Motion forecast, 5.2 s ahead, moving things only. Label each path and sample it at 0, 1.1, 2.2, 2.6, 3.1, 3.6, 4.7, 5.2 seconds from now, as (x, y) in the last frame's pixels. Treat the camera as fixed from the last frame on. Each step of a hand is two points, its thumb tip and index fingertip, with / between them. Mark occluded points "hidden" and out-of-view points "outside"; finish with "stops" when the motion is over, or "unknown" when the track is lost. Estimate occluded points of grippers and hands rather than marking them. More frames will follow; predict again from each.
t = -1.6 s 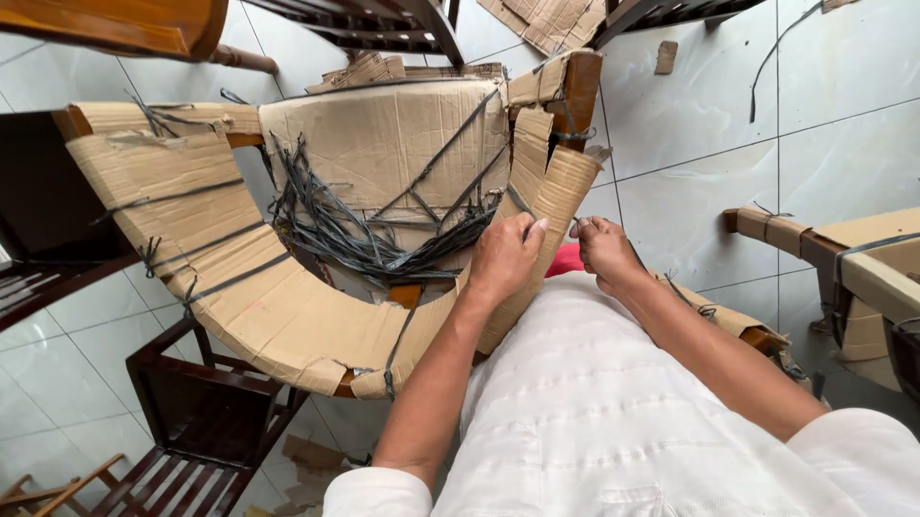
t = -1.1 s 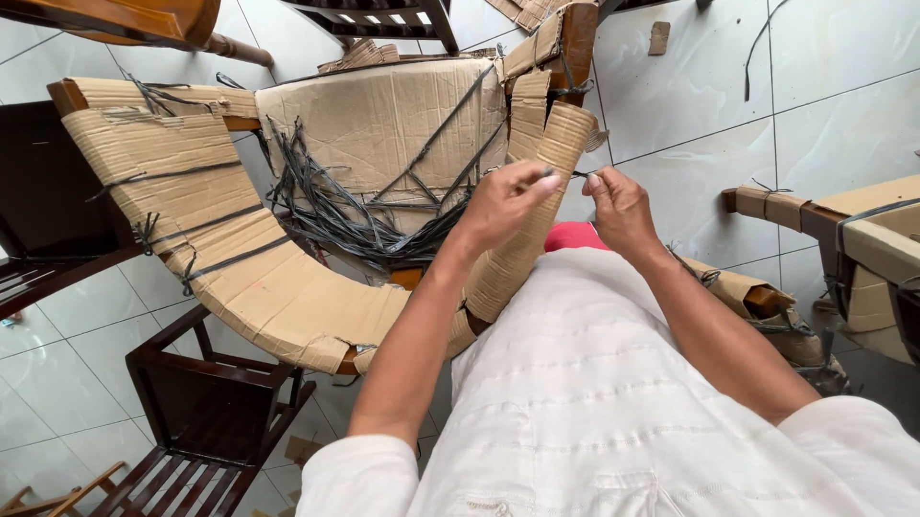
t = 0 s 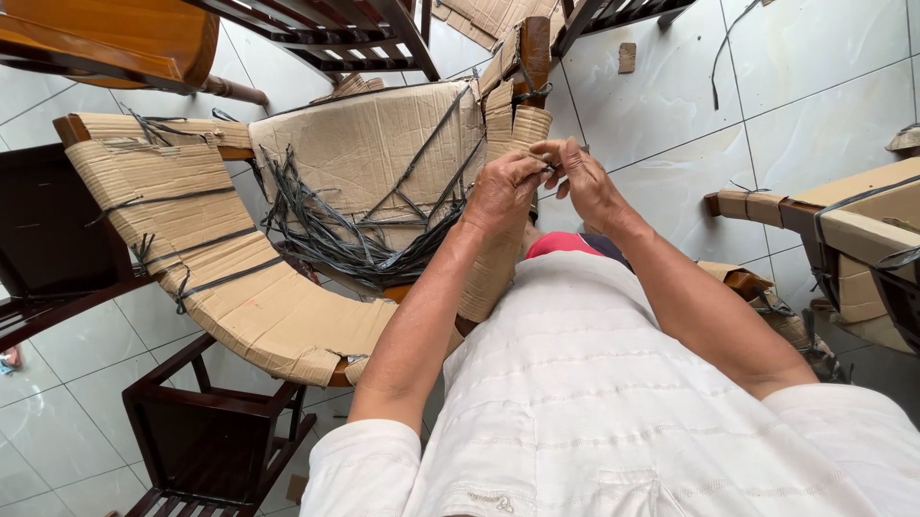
black plastic string: (543, 159) (526, 160) (527, 172) (522, 175) (543, 179) (535, 171) (520, 147) (528, 146)
left hand: (550, 171)/(552, 170) (525, 135)/(522, 147) (523, 183)/(515, 190) (502, 190)/(497, 196) (515, 161)/(524, 168) (540, 174)/(543, 174) (527, 156)/(518, 144) (529, 176)/(515, 140)
right hand: (567, 140)/(536, 143) (534, 173)/(535, 178) (535, 161)/(532, 166) (558, 163)/(559, 171) (581, 177)/(581, 186) (534, 162)/(542, 159) (532, 173)/(534, 169) (538, 163)/(537, 158)

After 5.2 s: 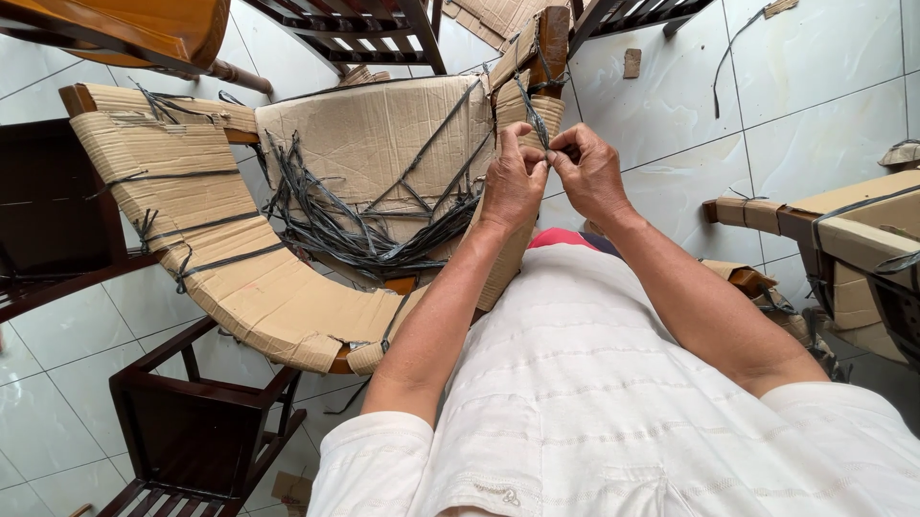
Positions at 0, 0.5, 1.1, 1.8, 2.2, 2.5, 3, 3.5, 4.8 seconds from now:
black plastic string: (542, 135) (534, 142) (542, 140) (539, 139) (540, 164) (533, 159) stops
black plastic string: hidden hidden hidden hidden hidden hidden hidden (397, 250) (414, 237)
left hand: (541, 166)/(529, 129) (540, 169)/(533, 128) (536, 161)/(540, 154) (542, 163)/(536, 168) (529, 181)/(524, 187) (516, 226)/(498, 196) (490, 261)/(486, 239) (400, 249)/(398, 251) (376, 229)/(395, 219)
right hand: (552, 152)/(551, 148) (548, 162)/(540, 152) (550, 158)/(547, 165) (549, 155)/(550, 157) (558, 144)/(564, 156) (581, 143)/(578, 141) (452, 211)/(449, 194) (457, 210)/(457, 200) (452, 243)/(446, 244)

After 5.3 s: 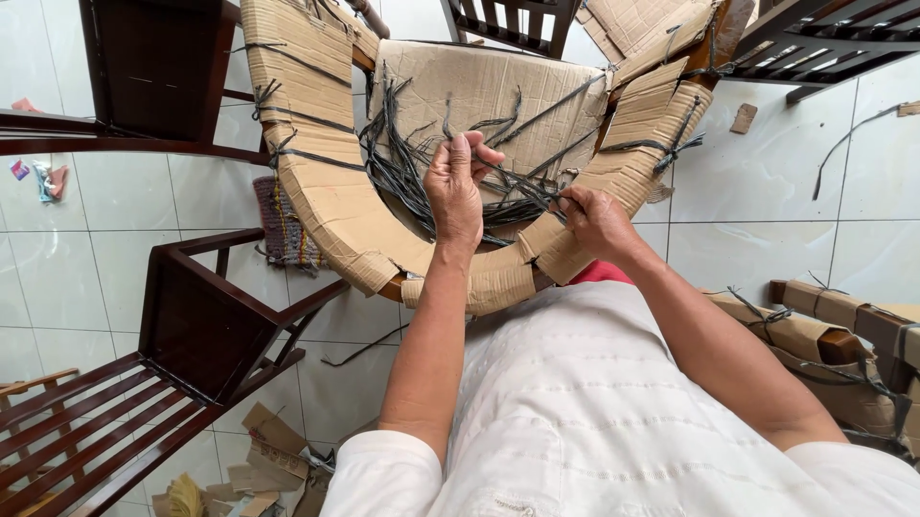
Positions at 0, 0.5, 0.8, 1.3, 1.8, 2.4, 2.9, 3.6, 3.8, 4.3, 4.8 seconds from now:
black plastic string: (515, 178) (511, 190) (497, 186) (549, 204) (577, 196) (467, 149) (556, 169) (617, 190) (612, 176) (598, 202) (563, 191)
left hand: (456, 138)/(478, 138) (430, 136)/(450, 136) (344, 128)/(363, 119) (498, 162)/(492, 142) (544, 198)/(543, 197) (457, 173)/(465, 173) (558, 176)/(557, 183) (595, 194)/(590, 201) (591, 205)/(584, 208) (585, 208)/(580, 203) (565, 190)/(555, 199)
right hand: (562, 203)/(556, 203) (560, 201)/(555, 205) (581, 192)/(583, 216) (576, 189)/(584, 215) (613, 184)/(614, 206) (759, 160)/(748, 180) (665, 222)/(662, 234) (636, 203)/(638, 171) (615, 205)/(619, 166) (613, 195)/(603, 203) (619, 205)/(607, 218)

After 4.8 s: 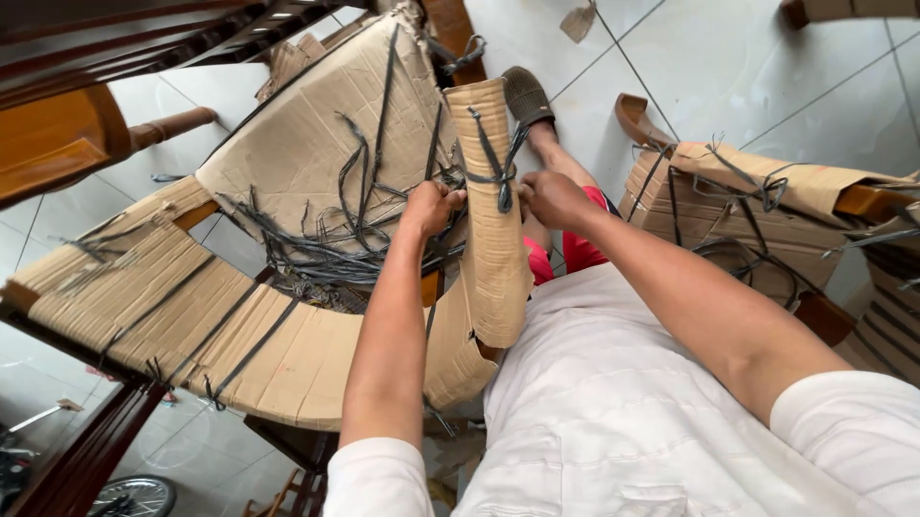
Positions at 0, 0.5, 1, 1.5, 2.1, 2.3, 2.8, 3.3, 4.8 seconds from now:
black plastic string: (460, 205) (533, 223) (473, 273) (521, 254) (525, 259) (504, 259) (500, 252) (484, 255) (495, 272)
left hand: (463, 192)/(462, 206) (414, 292)/(405, 318) (571, 279)/(559, 285) (521, 260)/(521, 245) (520, 255)/(529, 247) (525, 269)/(531, 268) (501, 251)/(509, 267) (476, 220)/(485, 244) (480, 276)/(493, 285)
right hand: (520, 189)/(521, 203) (566, 212)/(562, 208) (535, 261)/(519, 248) (524, 252)/(512, 261) (528, 307)/(522, 294) (508, 277)/(496, 261) (524, 259)/(509, 245) (508, 280)/(491, 273) (508, 270)/(508, 265)

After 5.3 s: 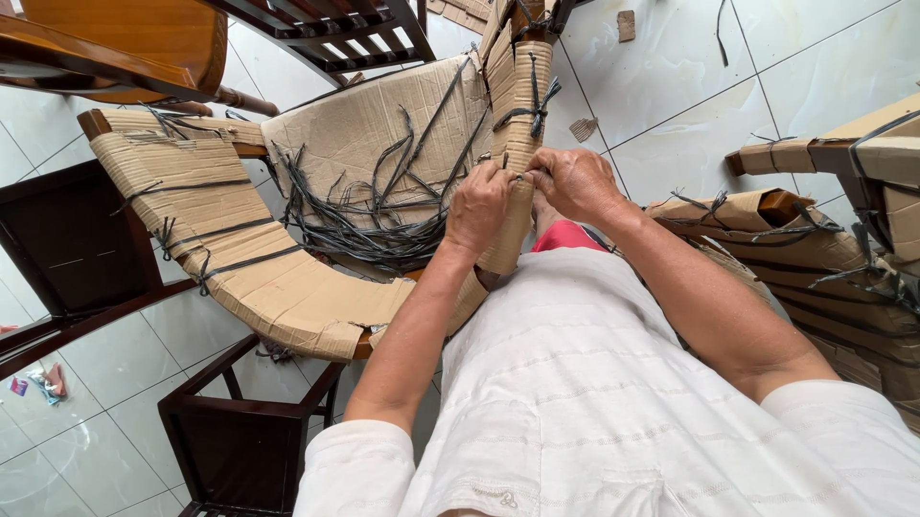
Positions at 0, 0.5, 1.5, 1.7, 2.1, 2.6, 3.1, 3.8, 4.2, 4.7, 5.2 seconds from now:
left hand: (512, 182)/(511, 178) (496, 189)/(489, 195) (531, 176)/(528, 176) (525, 162)/(522, 165) (514, 158)/(503, 147) (518, 177)/(502, 145) (511, 176)/(512, 150) (514, 177)/(510, 181) (491, 193)/(491, 187) (428, 236)/(430, 241) (386, 209)/(371, 200)
right hand: (532, 174)/(534, 174) (564, 181)/(563, 188) (527, 159)/(514, 155) (529, 162)/(522, 162) (522, 165)/(523, 164) (521, 164)/(519, 162) (527, 172)/(525, 173) (529, 164)/(530, 167) (558, 153)/(553, 148) (469, 119)/(468, 106) (476, 124)/(470, 123)

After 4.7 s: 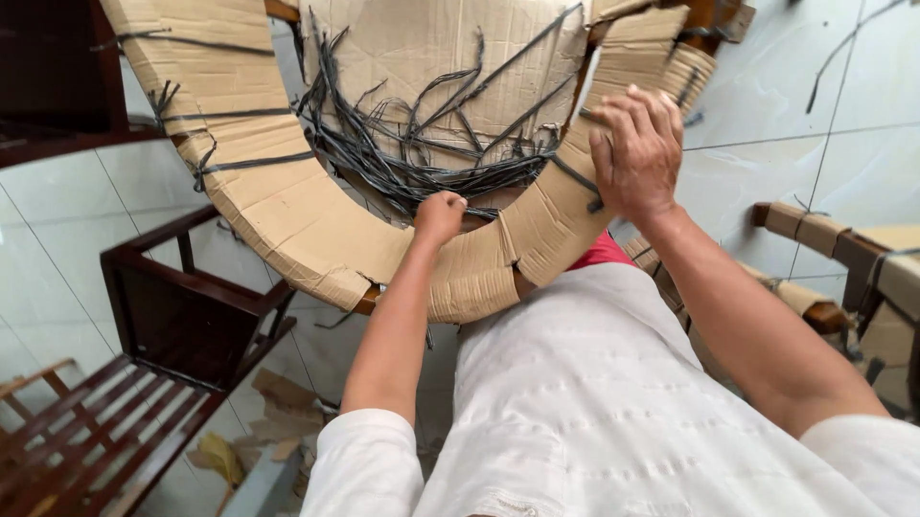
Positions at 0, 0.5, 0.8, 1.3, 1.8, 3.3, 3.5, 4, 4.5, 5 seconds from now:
black plastic string: hidden hidden (441, 123) (496, 113) (493, 208) (520, 266) (525, 278) (540, 289) (514, 308) (506, 300)
left hand: (464, 200)/(462, 203) (423, 146)/(410, 129) (438, 145)/(437, 145) (465, 162)/(466, 159) (450, 229)/(452, 228) (420, 195)/(422, 183) (445, 188)/(445, 177) (503, 205)/(500, 210) (530, 206)/(537, 210) (534, 214)/(534, 215)
right hand: (596, 126)/(599, 107) (592, 125)/(585, 120) (591, 125)/(581, 121) (576, 144)/(581, 112) (572, 149)/(536, 182) (667, 280)/(650, 287) (670, 287)/(655, 287) (674, 279)/(664, 275) (633, 253)/(630, 243) (562, 235)/(554, 249)

